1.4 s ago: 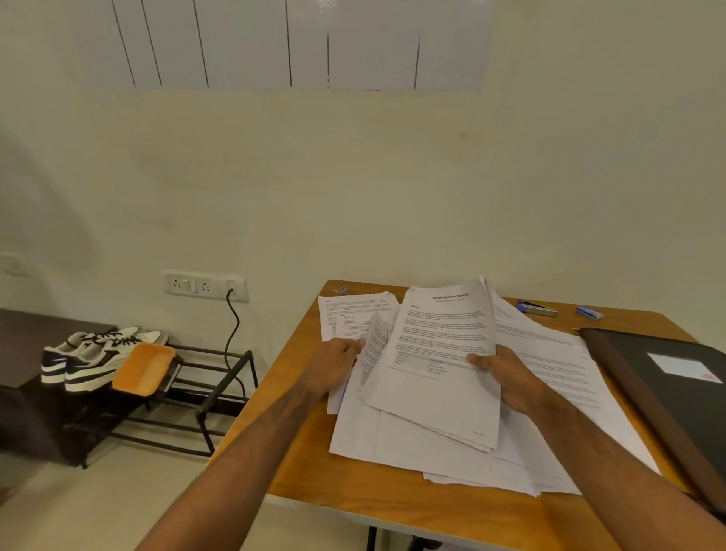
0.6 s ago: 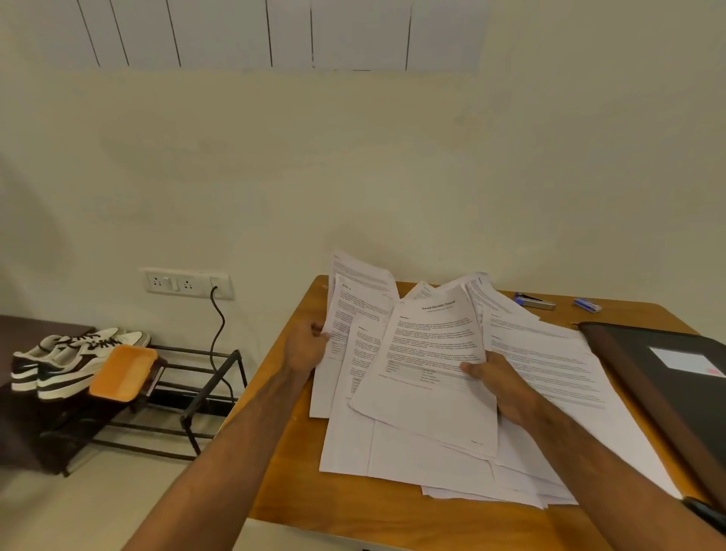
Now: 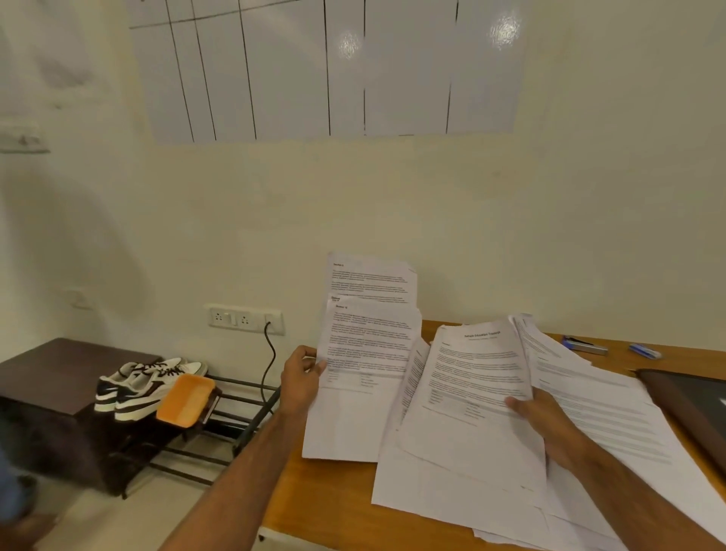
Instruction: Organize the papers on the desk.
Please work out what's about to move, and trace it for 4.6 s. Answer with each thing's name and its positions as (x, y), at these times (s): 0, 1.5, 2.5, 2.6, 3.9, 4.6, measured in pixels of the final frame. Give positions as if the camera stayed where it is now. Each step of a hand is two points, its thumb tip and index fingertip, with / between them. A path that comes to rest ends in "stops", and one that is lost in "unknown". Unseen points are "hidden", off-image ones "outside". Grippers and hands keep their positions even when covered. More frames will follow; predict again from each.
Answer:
stack of printed papers with title page: (474, 403) (545, 404) (531, 394) (488, 385) (427, 380) (459, 393)
small bunch of printed sheets: (361, 364) (360, 408) (396, 415) stops
printed white sheet: (630, 454) (630, 454) (630, 454) (630, 454) (675, 435) (617, 399)
left hand: (323, 362)/(320, 359) (355, 393)/(335, 370) (492, 388)/(493, 367) (455, 387)/(456, 366) (426, 390)/(431, 391) (429, 393)/(425, 375)
right hand: (505, 400)/(504, 381) (586, 408)/(582, 394) (614, 380)/(580, 386) (610, 404)/(599, 409) outside/(725, 411) (687, 377)/(683, 367)

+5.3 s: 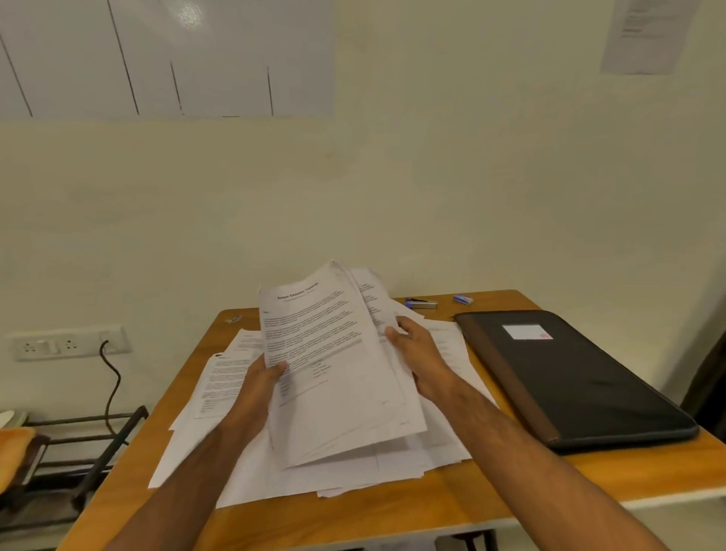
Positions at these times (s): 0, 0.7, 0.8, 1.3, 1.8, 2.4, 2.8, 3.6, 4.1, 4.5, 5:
stack of printed papers with title page: (335, 364) (289, 367) (291, 367) (301, 360) (312, 373) (299, 393) (299, 395) (301, 394) (260, 346) (340, 359) (365, 346)
printed white sheet: (442, 420) (425, 396) (426, 396) (413, 335) (373, 361) hidden hidden hidden hidden hidden hidden
printed white sheet: hidden hidden hidden (443, 428) (443, 428) (431, 400) (434, 366) (422, 323) (433, 381) (413, 461) (413, 461)
left hand: (287, 364)/(290, 347) (274, 376)/(276, 363) (276, 377)/(277, 364) (272, 364)/(272, 354) (269, 371)/(271, 358) (258, 383)/(261, 368) (257, 386)/(261, 371) (255, 385)/(256, 370) (221, 357)/(218, 343) (294, 344)/(293, 327) (289, 332)/(299, 325)
right hand: (387, 331)/(381, 322) (440, 381)/(469, 366) (441, 381)/(469, 363) (445, 325)/(441, 309) (369, 324)/(353, 341) (447, 391)/(465, 373) (460, 335)/(456, 331) (463, 302)/(462, 293) (460, 345)/(457, 341) (398, 311)/(381, 327) (403, 328)/(405, 313)

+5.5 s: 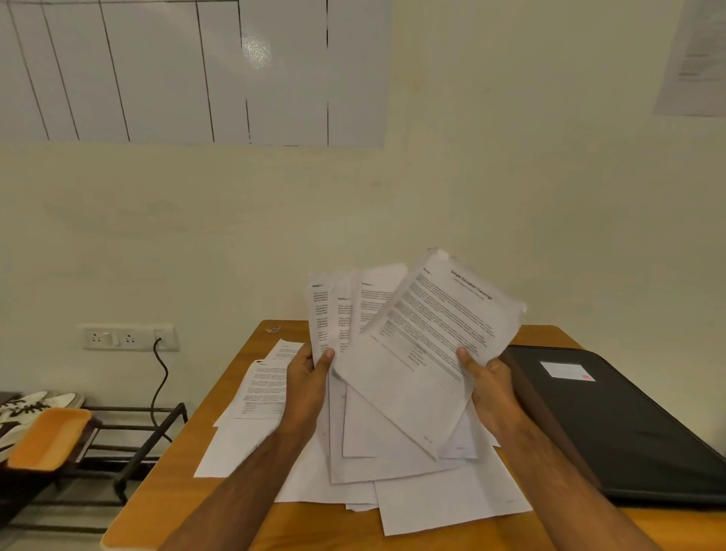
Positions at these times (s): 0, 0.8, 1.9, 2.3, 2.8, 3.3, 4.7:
stack of printed papers with title page: (414, 361) (415, 365) (466, 332) (543, 342) (548, 343) (535, 340) (476, 369)
printed white sheet: (475, 388) (475, 388) (475, 388) (475, 388) (475, 388) (470, 379) (489, 458)
left hand: (334, 351)/(330, 337) (340, 348)/(337, 338) (377, 362)/(366, 363) (388, 422)/(358, 378) (416, 371)/(410, 363) (429, 346)/(424, 341) (398, 399)/(399, 401)
right hand: (453, 349)/(455, 341) (452, 360)/(450, 342) (499, 340)/(502, 333) (544, 374)/(547, 362) (541, 366)/(545, 355) (546, 362)/(545, 352) (501, 383)/(496, 370)

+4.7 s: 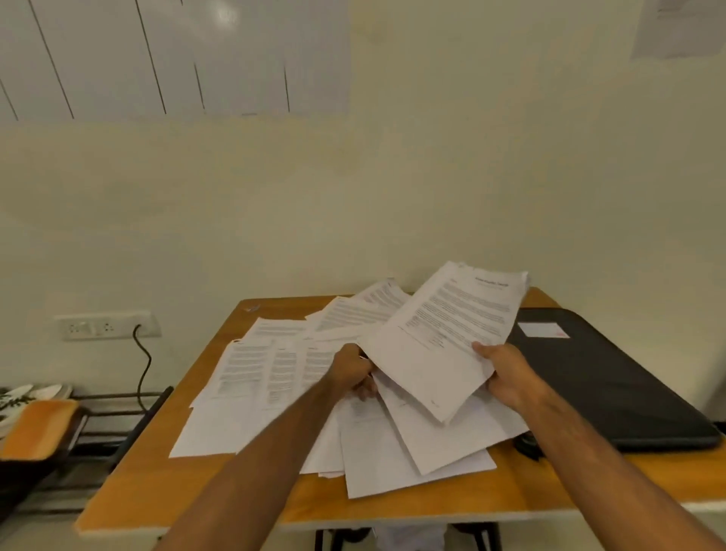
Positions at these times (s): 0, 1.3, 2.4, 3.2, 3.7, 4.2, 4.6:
stack of printed papers with title page: (448, 335) (385, 366) (332, 261) (385, 270) (406, 308) (387, 367) (387, 340)
printed white sheet: (454, 420) (404, 428) stops
printed white sheet: (321, 381) (271, 388) (182, 204) (253, 269) hidden hidden hidden
printed white sheet: hidden hidden hidden (302, 395) (302, 395) (308, 372) (282, 339)
left hand: (372, 370)/(374, 371) (294, 368)/(283, 364) (222, 190)/(222, 189) (331, 292)/(335, 270) (295, 341)/(295, 335) (307, 368)/(296, 354) (259, 318)/(263, 317)
right hand: (472, 347)/(468, 334) (414, 367)/(413, 360) (362, 265)/(353, 253) (401, 286)/(415, 255) (426, 313)/(433, 295) (406, 367)/(407, 350) (406, 344)/(407, 321)

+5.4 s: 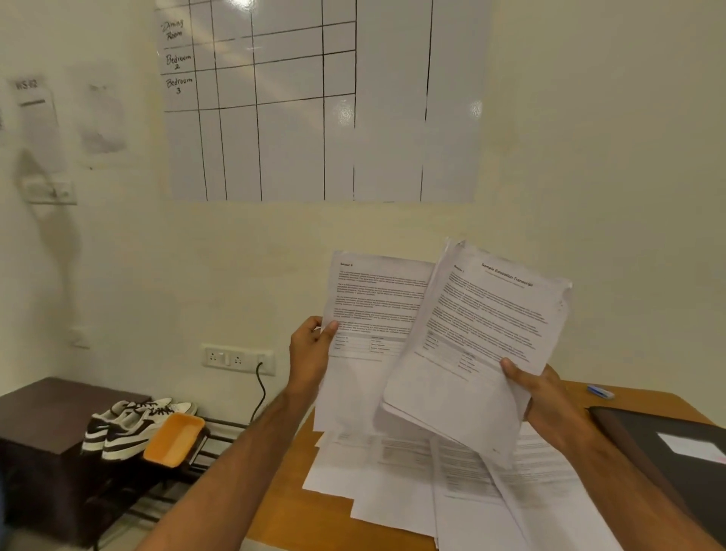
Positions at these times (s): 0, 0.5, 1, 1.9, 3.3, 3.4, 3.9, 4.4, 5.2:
stack of printed papers with title page: (479, 347) (490, 390) (514, 369) (490, 400) (498, 418) (502, 414) (516, 419) (516, 426) (522, 422)
printed white sheet: (369, 341) (411, 387) (454, 336) hidden hidden hidden hidden hidden hidden
printed white sheet: (391, 477) (391, 477) (391, 477) (400, 456) (429, 486) stops
printed white sheet: hidden hidden hidden hidden hidden hidden (417, 395) (430, 391) (439, 339)
left hand: (338, 323)/(338, 328) (405, 368)/(408, 360) (470, 383)/(464, 357) (381, 425)/(368, 407) (404, 453)/(402, 423) (403, 453)/(403, 427) (413, 407)/(412, 397) (435, 397)/(420, 388) (406, 328)/(406, 328)
right hand: (502, 361)/(499, 343) (520, 390)/(511, 373) (543, 388)/(543, 369) (515, 422)/(515, 405) (521, 441)/(520, 430) (523, 439)/(523, 427) (543, 436)/(544, 422) (552, 444)/(549, 432) (547, 438)/(550, 433)

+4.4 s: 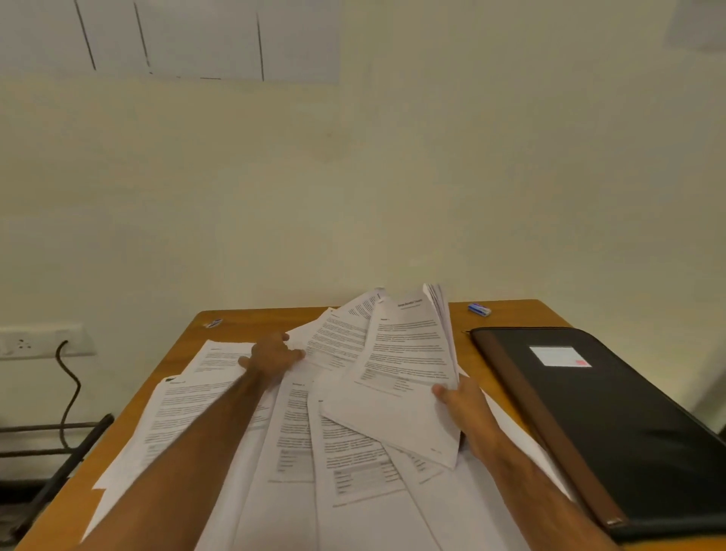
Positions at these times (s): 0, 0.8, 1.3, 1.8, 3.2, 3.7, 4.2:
stack of printed papers with title page: (399, 373) (405, 367) (434, 344) (460, 336) (419, 356) (443, 339) (462, 351)
printed white sheet: (301, 347) (299, 282) (276, 301) (270, 397) (293, 448) stops
left hand: (308, 352)/(290, 342) (251, 274)/(253, 273) (214, 285)/(213, 277) (235, 354)/(225, 339) (374, 290)/(352, 308) (403, 275)/(404, 290) (421, 272)/(401, 293)
right hand: (436, 386)/(433, 372) (431, 383)/(435, 374) (449, 370)/(451, 361) (483, 363)/(484, 350) (443, 374)/(442, 343) (444, 334)/(430, 323) (481, 375)/(440, 338)

